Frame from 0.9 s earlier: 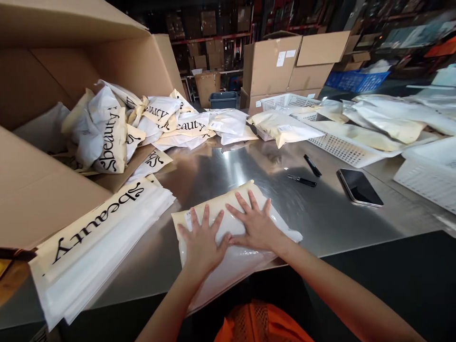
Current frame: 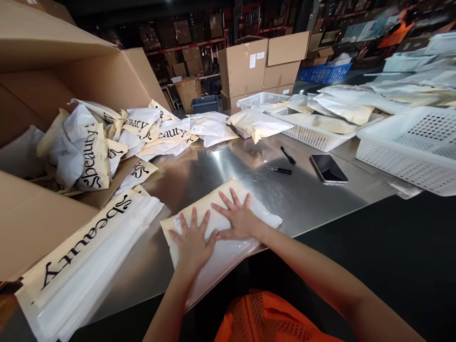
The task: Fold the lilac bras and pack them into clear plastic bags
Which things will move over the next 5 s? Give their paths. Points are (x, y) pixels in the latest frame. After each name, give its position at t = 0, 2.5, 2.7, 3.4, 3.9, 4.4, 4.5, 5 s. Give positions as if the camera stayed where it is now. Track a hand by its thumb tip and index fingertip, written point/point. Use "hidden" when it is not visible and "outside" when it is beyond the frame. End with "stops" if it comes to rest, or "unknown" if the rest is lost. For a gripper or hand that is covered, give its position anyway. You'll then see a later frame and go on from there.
white and cream plastic bag: (212, 126) (212, 126) (210, 126) (199, 152) (194, 174) (209, 241) (209, 242) (225, 249)
left hand: (214, 229)/(209, 212) (180, 222)/(176, 212) (180, 203)/(172, 194) (182, 243)/(176, 235) (181, 252)/(182, 248) unknown
right hand: (216, 237)/(212, 203) (218, 148)/(218, 136) (215, 141)/(213, 130) (192, 178)/(181, 166) (212, 198)/(205, 200) (271, 263)/(273, 279) (266, 269)/(280, 293) (287, 247)/(301, 266)

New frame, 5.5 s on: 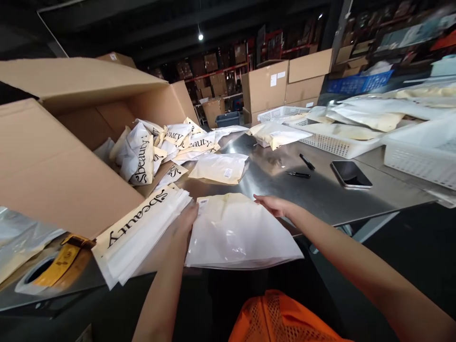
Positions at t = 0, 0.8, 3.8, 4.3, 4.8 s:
white and cream plastic bag: (239, 233) (231, 233) (254, 203) stops
lilac bra: hidden hidden (239, 214) (236, 210) (241, 195)
left hand: (196, 199)/(195, 205) (189, 198)/(192, 201) (170, 239)/(172, 241) (214, 192)/(211, 195) (196, 189)/(196, 186)
right hand: (252, 196)/(248, 208) (249, 228)/(238, 213) (319, 221)/(324, 230) (271, 215)/(264, 220) (321, 183)/(319, 187)

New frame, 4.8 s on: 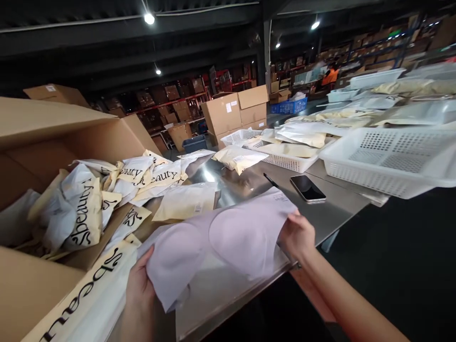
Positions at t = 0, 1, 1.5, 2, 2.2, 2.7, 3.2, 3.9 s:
lilac bra: (212, 242) (230, 245) (231, 249) (229, 249) (228, 246) (230, 246) (226, 245) (234, 250)
left hand: (155, 247)/(156, 241) (143, 274)/(137, 268) (140, 274)/(138, 269) (136, 272)/(125, 281) (127, 268)/(116, 276) (113, 261)/(108, 269) (141, 239)/(137, 249) (211, 239)/(213, 233)
right hand: (286, 214)/(286, 219) (284, 211)/(293, 211) unknown

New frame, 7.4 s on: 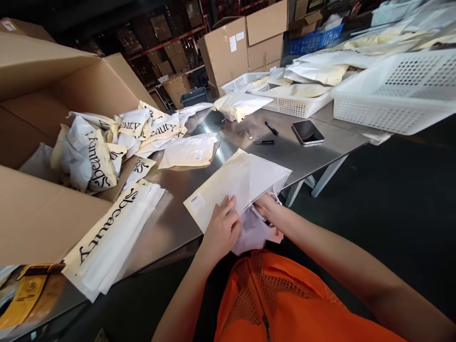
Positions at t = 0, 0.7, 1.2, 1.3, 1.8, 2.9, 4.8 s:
white and cream plastic bag: (239, 188) (231, 184) (231, 185) (233, 186) (228, 191) (230, 210) hidden
lilac bra: hidden (234, 196) (231, 208) (234, 209) hidden hidden hidden
left hand: (238, 220)/(238, 229) (217, 193)/(210, 205) (222, 209)/(214, 219) (216, 217)/(210, 229) (208, 238)/(213, 252) (234, 279)/(235, 283) (199, 191)/(202, 193)

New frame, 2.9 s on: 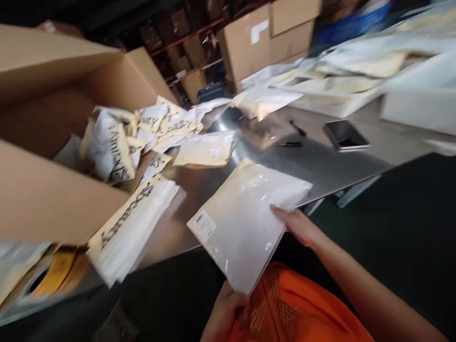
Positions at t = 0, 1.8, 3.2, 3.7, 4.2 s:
white and cream plastic bag: (205, 149) (205, 149) (213, 176) (222, 194) (222, 194)
left hand: (247, 297)/(248, 302) (214, 194)/(217, 197) (248, 181)/(234, 168) (232, 224)/(225, 219) (233, 237)/(226, 224)
right hand: (269, 209)/(266, 210) (266, 170)/(265, 168) unknown

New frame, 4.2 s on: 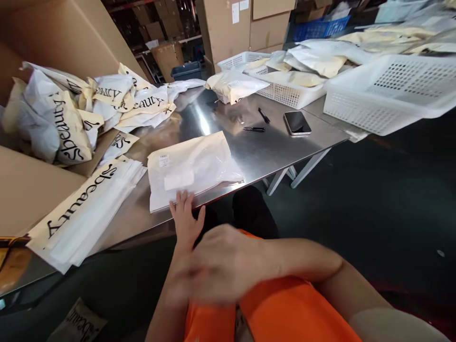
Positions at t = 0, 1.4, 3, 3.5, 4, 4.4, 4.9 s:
white and cream plastic bag: (191, 169) (210, 179) (213, 173) (222, 177) (207, 183) stops
lilac bra: hidden hidden (264, 190) (233, 183) (211, 179) (206, 184) (216, 185)
clear plastic cup insert: hidden hidden hidden hidden (230, 161) (223, 172) (263, 180)
left hand: (200, 207)/(195, 197) (193, 205)/(194, 223) (193, 166)/(189, 174) (187, 171)/(184, 176) (211, 223)/(202, 207) (187, 209)/(191, 203) (187, 215)/(184, 220)
right hand: (204, 249)/(194, 244) (263, 183)/(273, 191) (262, 172)/(249, 167) unknown

